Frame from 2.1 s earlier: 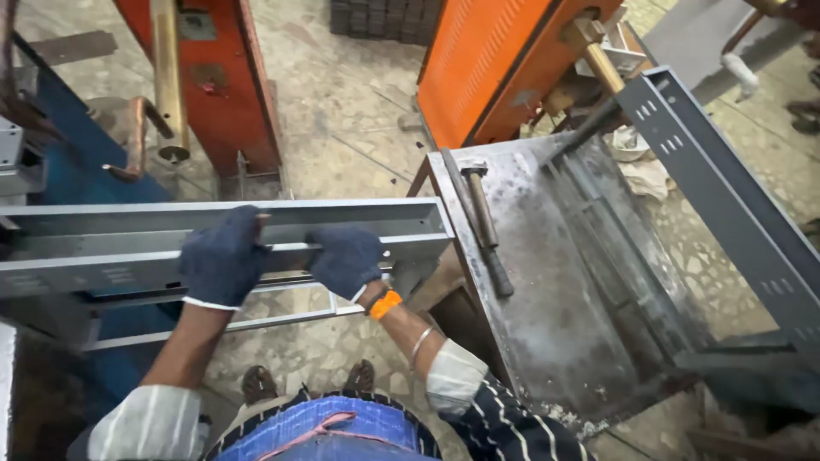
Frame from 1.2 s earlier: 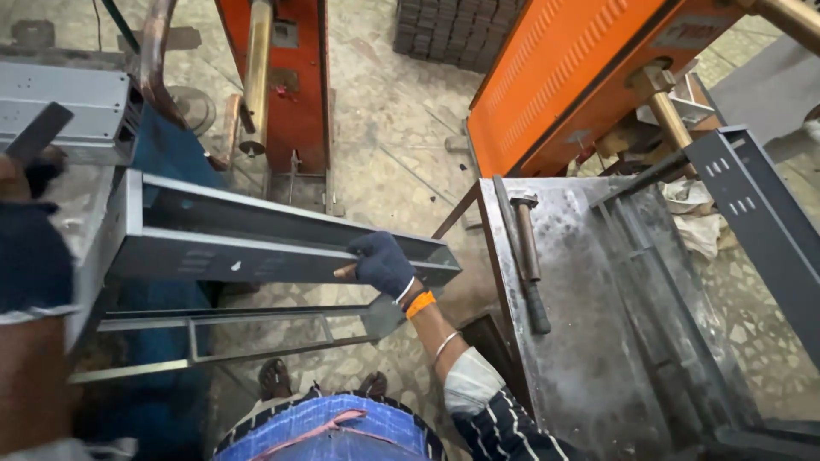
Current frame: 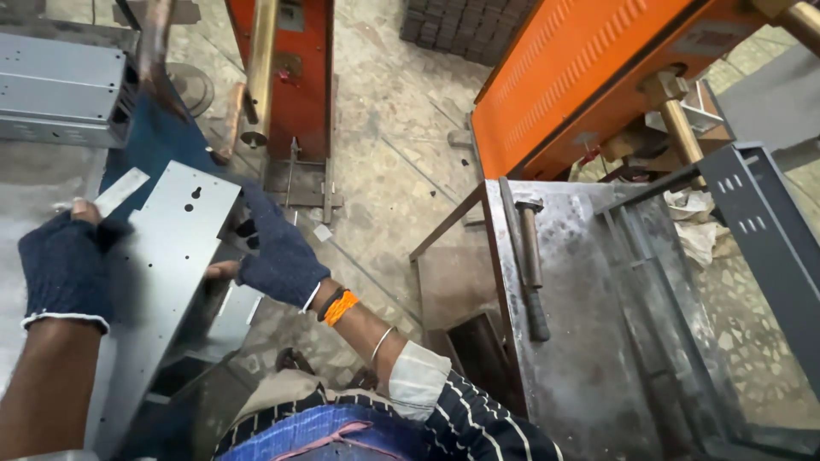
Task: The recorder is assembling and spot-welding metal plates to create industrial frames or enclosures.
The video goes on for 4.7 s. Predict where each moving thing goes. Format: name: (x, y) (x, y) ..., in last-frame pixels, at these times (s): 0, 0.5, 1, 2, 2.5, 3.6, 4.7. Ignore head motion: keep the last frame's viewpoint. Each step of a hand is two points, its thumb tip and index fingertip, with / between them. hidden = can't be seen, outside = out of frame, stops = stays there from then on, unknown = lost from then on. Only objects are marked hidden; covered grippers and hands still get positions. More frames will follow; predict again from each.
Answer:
grey sheet-metal frame: (173, 307) (130, 258) (134, 224) (131, 234) (126, 243) (134, 243) (137, 248)
small flat metal strip: (119, 192) (117, 124) (138, 110) (152, 137) (164, 207) (260, 171) (260, 164)
left hand: (79, 205)/(107, 224) (72, 124)/(103, 155) (106, 107)/(121, 134) (116, 131)/(140, 165) (144, 195)/(156, 185) (173, 157)/(166, 151) (166, 158)/(163, 155)
right hand: (205, 271)/(238, 181) (180, 203)/(241, 121) (175, 198)/(233, 125) (197, 197)/(253, 156) (142, 210)/(157, 194) (261, 174)/(256, 155) (251, 170)/(244, 148)

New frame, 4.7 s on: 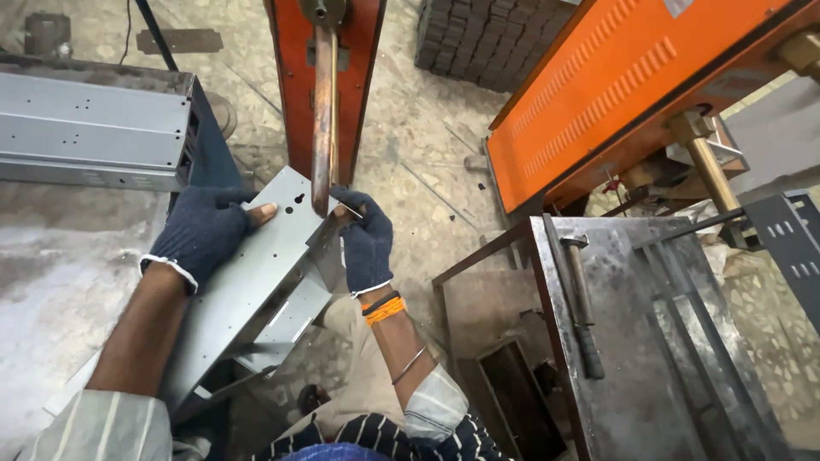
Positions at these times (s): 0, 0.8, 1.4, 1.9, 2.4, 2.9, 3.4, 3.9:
right hand: (340, 214)/(335, 194) (310, 258)/(333, 201) (310, 241)/(335, 195) (309, 243)/(336, 193) (308, 244)/(334, 192) (316, 240)/(336, 192) (308, 235)/(335, 194) (306, 237)/(340, 197)

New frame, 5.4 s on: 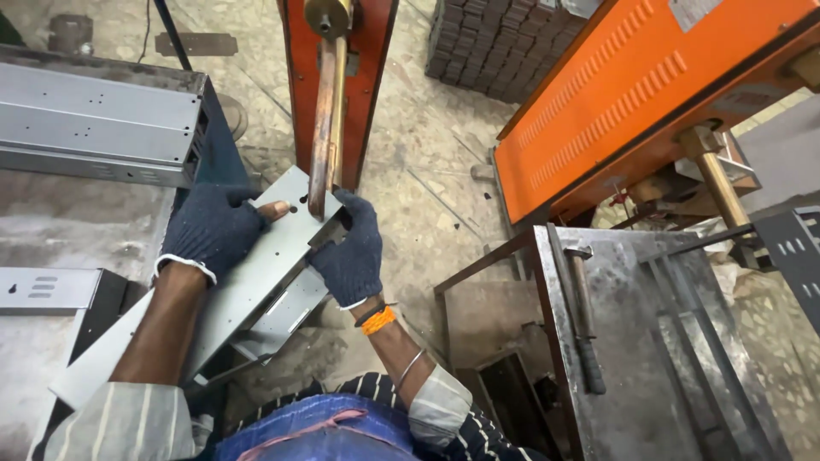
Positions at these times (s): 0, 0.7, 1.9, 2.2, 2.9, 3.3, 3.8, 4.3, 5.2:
grey sheet-metal frame: (243, 288) (255, 289) (222, 306) (242, 350) (364, 343) (445, 337) (558, 402) (741, 418) (760, 367)
small flat metal strip: hidden hidden hidden (382, 253) (435, 269) (459, 224) (464, 227) (497, 253) (579, 280)
left hand: (285, 204)/(265, 207) (291, 201)/(271, 204) (251, 183)/(234, 226) (290, 231)/(276, 254) (443, 276)/(428, 283) (471, 236)/(459, 242) (474, 233)/(476, 240) (509, 250)/(504, 262) (591, 279)/(577, 292)
right hand: (309, 237)/(340, 195) (320, 234)/(347, 193) (345, 254)/(339, 219) (398, 255)/(394, 254) (471, 362)/(462, 332) (482, 366)/(496, 361) (574, 385)/(610, 385) (730, 313)/(762, 328) (723, 272)/(744, 277)

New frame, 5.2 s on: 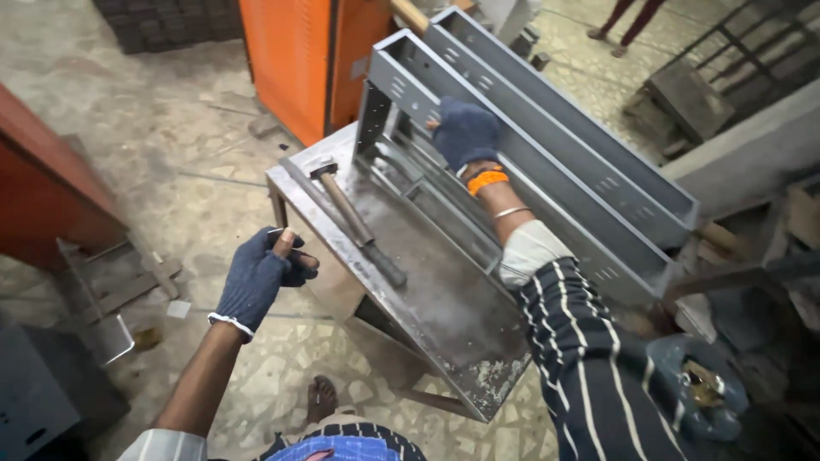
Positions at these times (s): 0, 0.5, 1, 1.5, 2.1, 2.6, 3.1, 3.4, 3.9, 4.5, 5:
grey sheet-metal frame: (500, 186) (503, 174) (508, 173) (478, 190) stops
small flat metal strip: (282, 237) (291, 236) (277, 260) (146, 323) outside hidden hidden hidden hidden hidden hidden
left hand: (285, 230)/(298, 246) (297, 232)/(308, 246) (290, 251)/(293, 268) (160, 309)/(172, 303) outside outside outside outside outside outside outside
right hand: (430, 121)/(446, 114) (434, 110)/(448, 104) (429, 115)/(445, 84) (199, 255)/(196, 248) outside outside outside (131, 410)/(131, 423) (83, 419)/(65, 412) (65, 454)/(53, 445) outside

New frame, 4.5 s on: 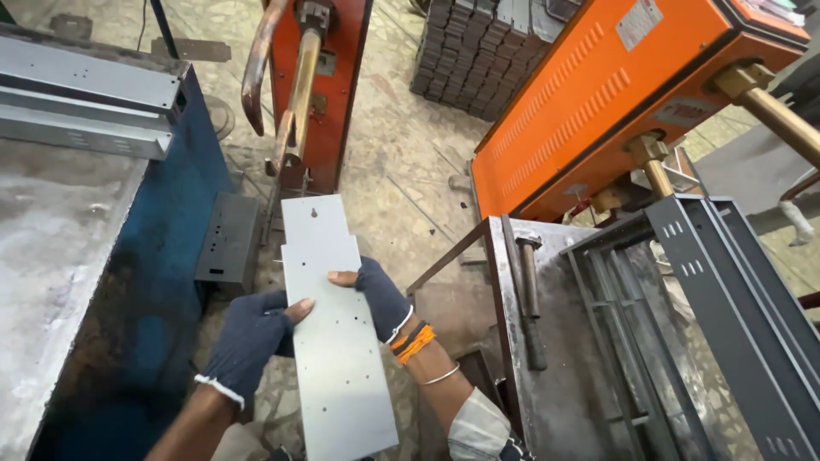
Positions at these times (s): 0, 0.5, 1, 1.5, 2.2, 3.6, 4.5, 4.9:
grey sheet-metal frame: (333, 327) (277, 269) (273, 261) (268, 245) (267, 253) (275, 240) (265, 240) (263, 243)
small flat metal strip: hidden hidden hidden hidden (216, 254) hidden (249, 142) (246, 151)
left hand: (309, 301)/(312, 306) (255, 236)/(264, 240) (257, 239)/(265, 238) (258, 263)/(270, 255) (214, 253)/(216, 216) (262, 164)/(259, 149) (266, 160)/(256, 118) (252, 155)/(262, 139)
right hand: (333, 276)/(317, 266) (292, 213)/(279, 210) (286, 211)/(288, 200) (230, 232)/(290, 175) (249, 252)/(281, 173) (257, 232)/(285, 166) (254, 234)/(290, 170) (253, 240)/(284, 170)

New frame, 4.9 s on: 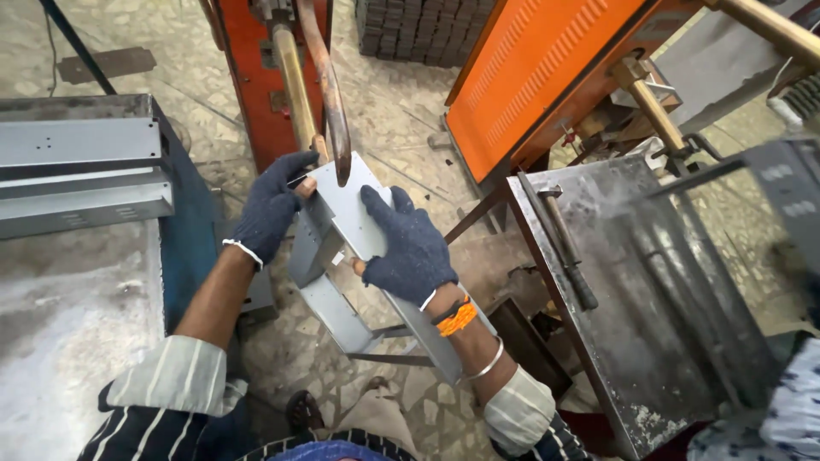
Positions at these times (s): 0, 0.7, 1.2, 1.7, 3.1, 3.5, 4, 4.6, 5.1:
grey sheet-metal frame: (372, 269) (383, 270) (375, 271) (377, 282) (383, 278) (386, 279) (388, 279) (389, 283) (395, 286)
small flat metal strip: (302, 177) (285, 187) (277, 185) (285, 192) (292, 191) (291, 191) (292, 195) (298, 195) hidden
left hand: (313, 180)/(312, 159) (297, 184)/(258, 150) (293, 182)/(297, 167) (303, 188)/(309, 177) (311, 189)/(311, 178) (307, 186)/(308, 178) (310, 188)/(300, 179) (316, 192)/(310, 184) (349, 233)/(310, 188)
right hand: (357, 268)/(367, 190) (338, 243)/(346, 160) (334, 244)/(348, 162) (334, 247)/(347, 166) (342, 247)/(352, 175) (343, 247)/(352, 173) (343, 251)/(350, 177) (347, 253)/(357, 178) (347, 252)/(359, 179)

